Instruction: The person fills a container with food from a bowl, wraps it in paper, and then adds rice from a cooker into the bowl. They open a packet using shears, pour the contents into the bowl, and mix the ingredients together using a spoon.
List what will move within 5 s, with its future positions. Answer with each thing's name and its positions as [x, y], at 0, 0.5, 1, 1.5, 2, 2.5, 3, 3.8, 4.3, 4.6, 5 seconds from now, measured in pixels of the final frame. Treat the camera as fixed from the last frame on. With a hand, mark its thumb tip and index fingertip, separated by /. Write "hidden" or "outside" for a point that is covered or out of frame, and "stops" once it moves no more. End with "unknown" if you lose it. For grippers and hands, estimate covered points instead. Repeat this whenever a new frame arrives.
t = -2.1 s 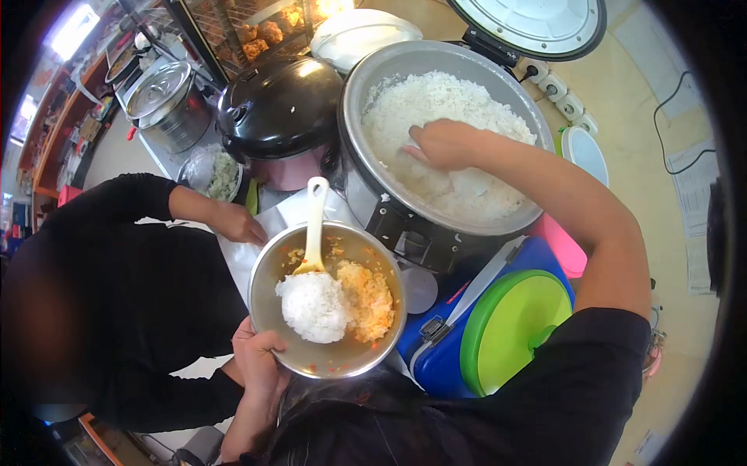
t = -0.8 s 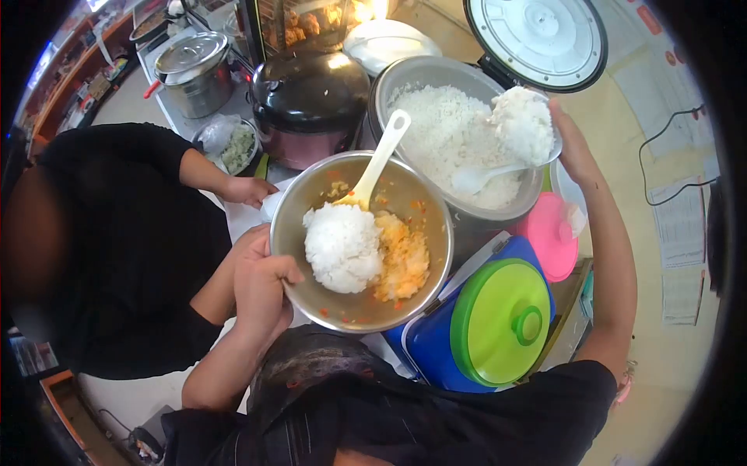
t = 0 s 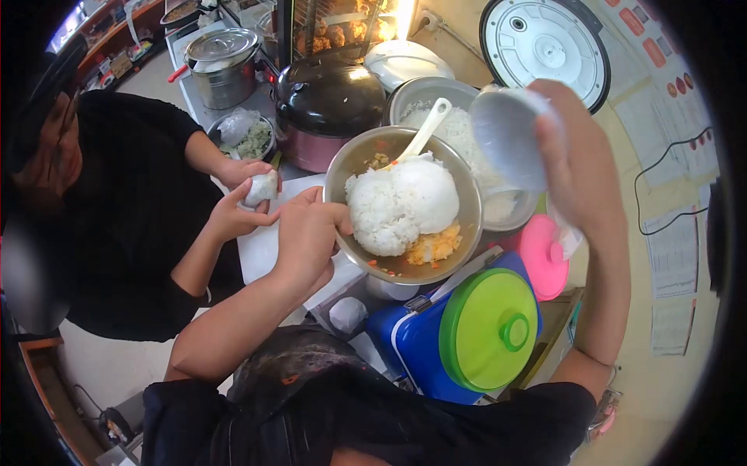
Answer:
stainless steel mixing bowl: [403, 205] [389, 206] [389, 205] [381, 204] [380, 205] [386, 200] [385, 202] [396, 196] [392, 196] [396, 195] [339, 248]
cream plastic rice spoon: [421, 135] [398, 133] [398, 132] [375, 127] [375, 127] [391, 125] [402, 125] [387, 122] [395, 120] [402, 112] [350, 144]
small white scooping bowl: [515, 139] [496, 147] [464, 149] [469, 162] [474, 179] [528, 150] [416, 182] [426, 153] [394, 179] [454, 119] [451, 170]
left hand: [348, 224]/[341, 209] [334, 225]/[332, 202] [335, 226]/[336, 199] [328, 230]/[328, 200] [329, 228]/[330, 196] [337, 224]/[331, 204] [344, 224]/[341, 206] [347, 217]/[340, 198] [348, 214]/[341, 195] [338, 215]/[331, 199] [275, 285]/[266, 260]
right hand: [528, 121]/[533, 90] [492, 146]/[507, 139] [463, 143]/[471, 146] [424, 166]/[426, 169] [489, 151]/[477, 164] [546, 124]/[524, 128] [408, 203]/[425, 158] [407, 168]/[443, 109] [386, 188]/[402, 136] [462, 89]/[479, 85] [469, 112]/[490, 140]

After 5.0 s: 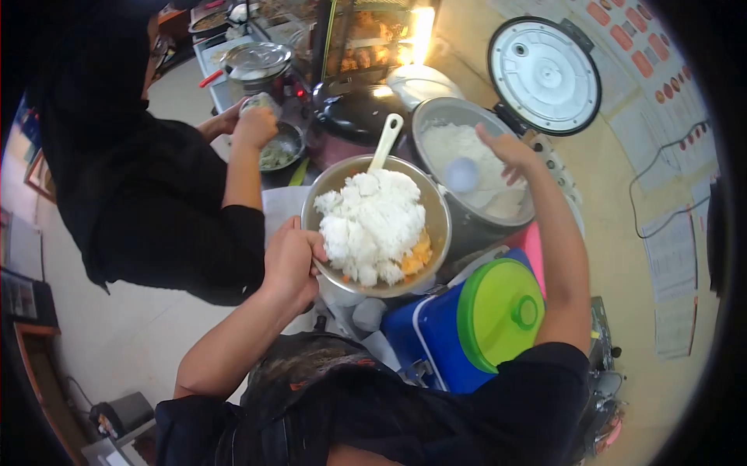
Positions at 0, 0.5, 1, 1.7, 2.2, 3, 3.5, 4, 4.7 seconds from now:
stainless steel mixing bowl: [376, 225] [238, 412] outside outside outside stops
cream plastic rice spoon: [385, 144] [196, 352] outside outside stops
left hand: [322, 250]/[315, 230] [204, 457]/[196, 439] outside outside outside unknown
right hand: [477, 125]/[495, 151] [257, 371]/[256, 360] outside outside outside unknown

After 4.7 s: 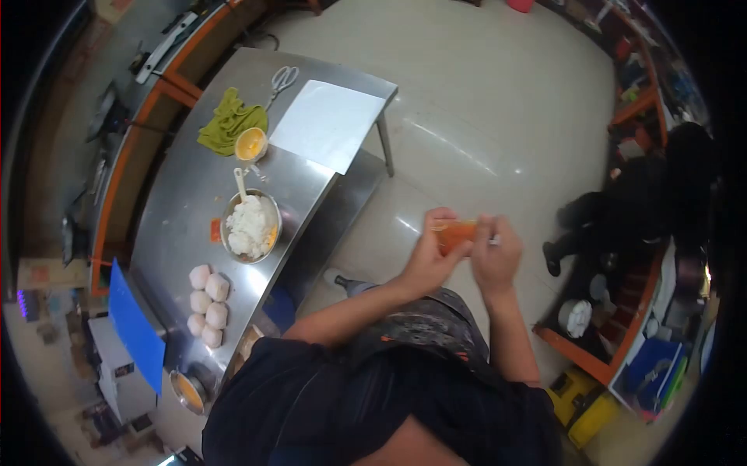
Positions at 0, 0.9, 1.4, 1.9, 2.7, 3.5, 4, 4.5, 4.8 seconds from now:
orange sauce packet: [455, 235] [382, 69] [304, 100] [393, 81] outside [284, 11] [284, 31] [295, 45] [293, 47]
grey-handled kitchen shears: [280, 84] [280, 84] [279, 86] [296, 93] outside [302, 7] [299, 28] [307, 36] [301, 42]
left hand: [466, 245]/[454, 215] [353, 96]/[339, 91] [302, 91]/[298, 94] [394, 72]/[384, 82] outside/[351, 1] [285, 2]/[280, 11] [285, 22]/[281, 30] [298, 36]/[295, 42] [298, 39]/[294, 44]
right hand: [481, 218]/[487, 235] [367, 56]/[373, 58] [278, 69]/[272, 66] [300, 69]/[299, 70] outside outside [302, 12]/[294, 15] [303, 23]/[301, 25] [299, 28]/[299, 29]

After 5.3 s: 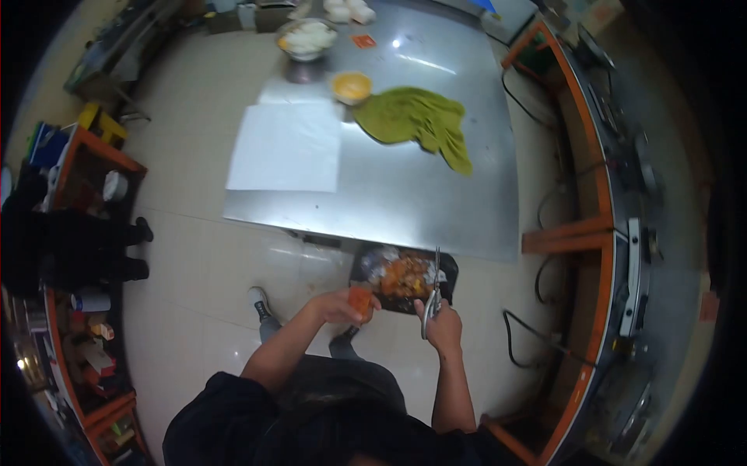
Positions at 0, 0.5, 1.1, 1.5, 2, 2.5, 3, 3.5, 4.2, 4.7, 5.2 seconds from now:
orange sauce packet: [361, 303] [146, 241] [136, 62] [199, 6] [284, 20] [312, 20] [306, 19] [307, 20] [305, 21] [305, 28] [288, 27]
grey-handled kitchen shears: [433, 297] [391, 164] [395, 183] [398, 196] stops
left hand: [360, 318]/[378, 307] [149, 252]/[157, 234] [139, 60]/[144, 52] [185, 9]/[202, 0] [275, 20]/[275, 29] [307, 20]/[296, 28] [312, 16]/[298, 22] [303, 16]/[296, 17] [309, 16]/[299, 17] [303, 29]/[297, 28] [281, 18]/[288, 35]
right hand: [417, 302]/[437, 306] [340, 173]/[357, 170] [144, 71]/[147, 69] [200, 13]/[203, 10] [276, 19]/[280, 23] [300, 16]/[306, 15] [301, 12]/[290, 16] [300, 14]/[290, 16] [291, 16]/[289, 20] [283, 27]/[285, 31] [275, 32]/[274, 39]

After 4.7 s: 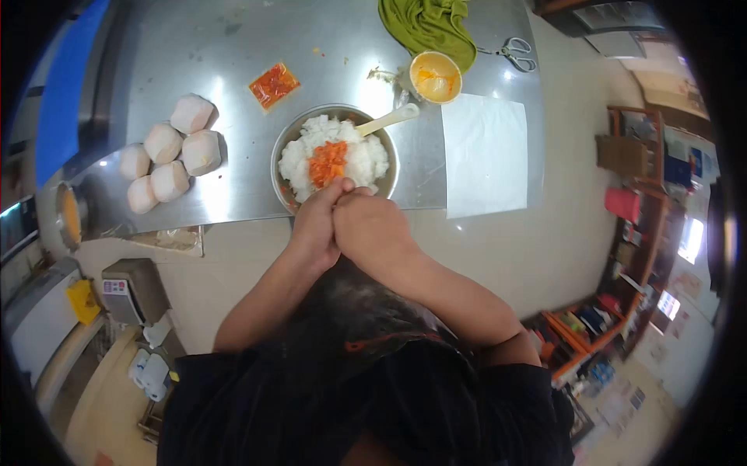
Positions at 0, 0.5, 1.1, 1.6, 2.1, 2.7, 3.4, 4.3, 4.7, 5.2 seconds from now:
stainless steel mixing bowl: [335, 162] [335, 162] [335, 162] [335, 162] [335, 162] [335, 162] [303, 160] [301, 153] [301, 158] [305, 165]
cream plastic rice spoon: [385, 120] [385, 120] [385, 120] [385, 120] [385, 120] [385, 120] [313, 161] [287, 187] [286, 164] [297, 190]
orange sauce packet: [336, 178] [386, 201] [567, 61] hidden hidden hidden hidden hidden hidden hidden
left hand: [341, 179]/[354, 190] [389, 221]/[396, 194] [451, 317]/[420, 299] [578, 295]/[546, 289] [493, 342]/[495, 340] [337, 350]/[335, 343] [286, 214]/[275, 194] [276, 210]/[245, 173] [273, 206]/[243, 171] [264, 209]/[247, 169]
right hand: [349, 221]/[351, 214] [405, 222]/[401, 221] [566, 67]/[558, 65] [538, 49]/[539, 43] [525, 59]/[531, 64] [384, 134]/[380, 104] [359, 176]/[360, 169] [308, 218]/[312, 213] [327, 190]/[322, 174] [320, 217]/[321, 210]

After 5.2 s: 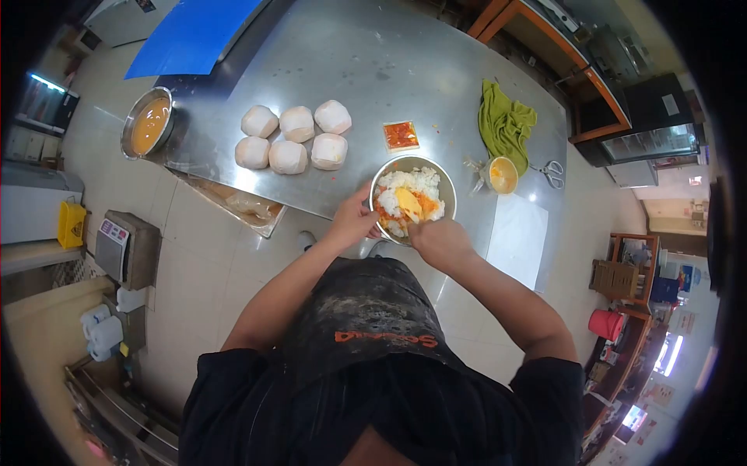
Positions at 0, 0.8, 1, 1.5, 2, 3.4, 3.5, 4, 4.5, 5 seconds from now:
stainless steel mixing bowl: [413, 199] [425, 192] [424, 192] [428, 189] [430, 192] [430, 188] [430, 190] [430, 191] [434, 199] [437, 201]
cream plastic rice spoon: [412, 211] [420, 206] [440, 197] [426, 200] [428, 210] [427, 211] [442, 199] [429, 209] [428, 209] [434, 217]
left hand: [375, 216]/[369, 182] [405, 228]/[378, 195] [399, 225]/[383, 205] [398, 213]/[382, 179] [413, 233]/[407, 215] [413, 221]/[383, 183] [409, 225]/[385, 187] [390, 201]/[384, 174] [402, 220]/[392, 185] [407, 225]/[393, 192]
right hand: [426, 234]/[426, 230] [433, 223]/[433, 221] [454, 219]/[456, 215] [443, 216]/[444, 214] [430, 236]/[431, 234] [428, 235]/[429, 233] [457, 223]/[458, 226] [439, 223]/[439, 224] [435, 228]/[435, 225] [443, 236]/[445, 235]

